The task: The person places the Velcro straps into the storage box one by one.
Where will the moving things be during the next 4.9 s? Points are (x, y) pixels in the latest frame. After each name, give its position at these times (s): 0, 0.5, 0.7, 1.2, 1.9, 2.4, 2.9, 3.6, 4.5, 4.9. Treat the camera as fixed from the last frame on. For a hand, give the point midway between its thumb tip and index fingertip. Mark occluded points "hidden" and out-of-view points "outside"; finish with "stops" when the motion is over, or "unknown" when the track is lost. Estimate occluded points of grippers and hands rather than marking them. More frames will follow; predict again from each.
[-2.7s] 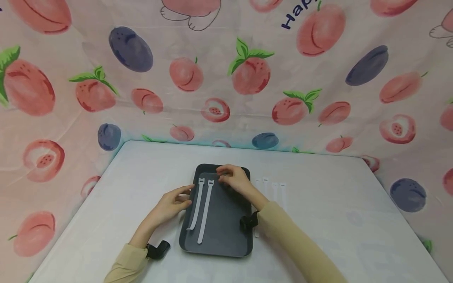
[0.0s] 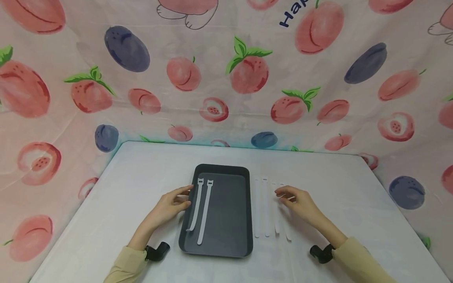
right hand: (279, 196) (287, 191) (289, 189) (289, 185) (285, 180) (285, 182) (284, 183) (284, 182) (287, 176) (289, 175)

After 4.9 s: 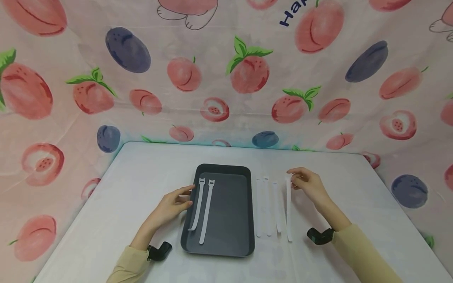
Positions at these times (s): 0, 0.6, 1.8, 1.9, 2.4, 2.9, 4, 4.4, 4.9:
white Velcro strap: (289, 208) (291, 209) (297, 205) (296, 205) (275, 203) (255, 203) (227, 203) (220, 205) (216, 209)
right hand: (290, 175) (294, 176) (305, 170) (304, 169) (285, 166) (264, 166) (233, 167) (225, 171) (220, 177)

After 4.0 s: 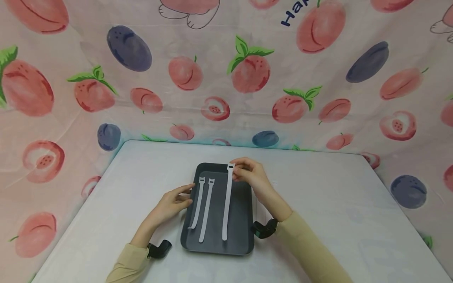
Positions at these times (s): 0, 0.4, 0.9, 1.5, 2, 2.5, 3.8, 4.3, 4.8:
white Velcro strap: (227, 202) (220, 204) (217, 208) (216, 208) (217, 209) stops
right hand: (233, 166) (225, 170) (221, 176) (222, 180) (223, 182) (223, 184) (225, 180) (231, 181) (244, 189)

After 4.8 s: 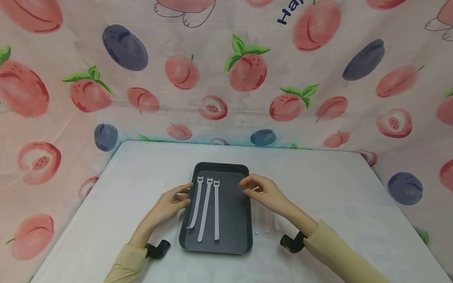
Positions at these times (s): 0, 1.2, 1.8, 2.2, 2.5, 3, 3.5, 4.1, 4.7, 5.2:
right hand: (242, 188) (274, 193) (279, 185) (279, 180) (278, 178) (276, 178) (275, 180) (275, 180) (279, 176) (282, 175)

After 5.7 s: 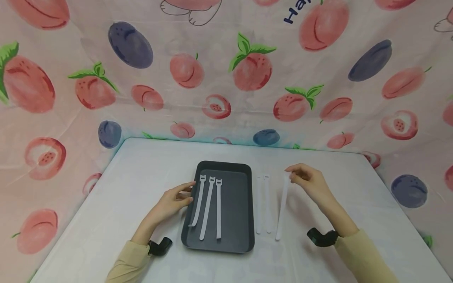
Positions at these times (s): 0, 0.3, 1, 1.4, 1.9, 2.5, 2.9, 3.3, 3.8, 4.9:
white Velcro strap: (282, 206) (282, 205) (260, 203) (247, 201) (234, 200) (228, 202) (229, 203) stops
right hand: (288, 173) (288, 170) (266, 166) (252, 166) (240, 166) (231, 171) (231, 175) (232, 178) (232, 179) (238, 174)

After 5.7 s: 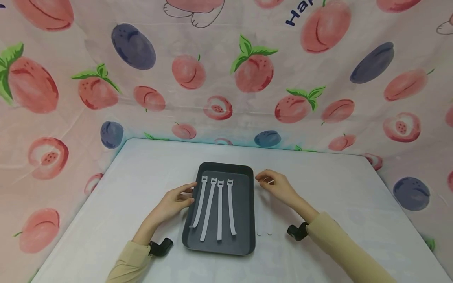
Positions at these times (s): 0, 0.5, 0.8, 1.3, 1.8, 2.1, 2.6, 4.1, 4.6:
right hand: (258, 180) (269, 180) (272, 179) (274, 177) (272, 175) (270, 174) (270, 175) (276, 170) (282, 170)

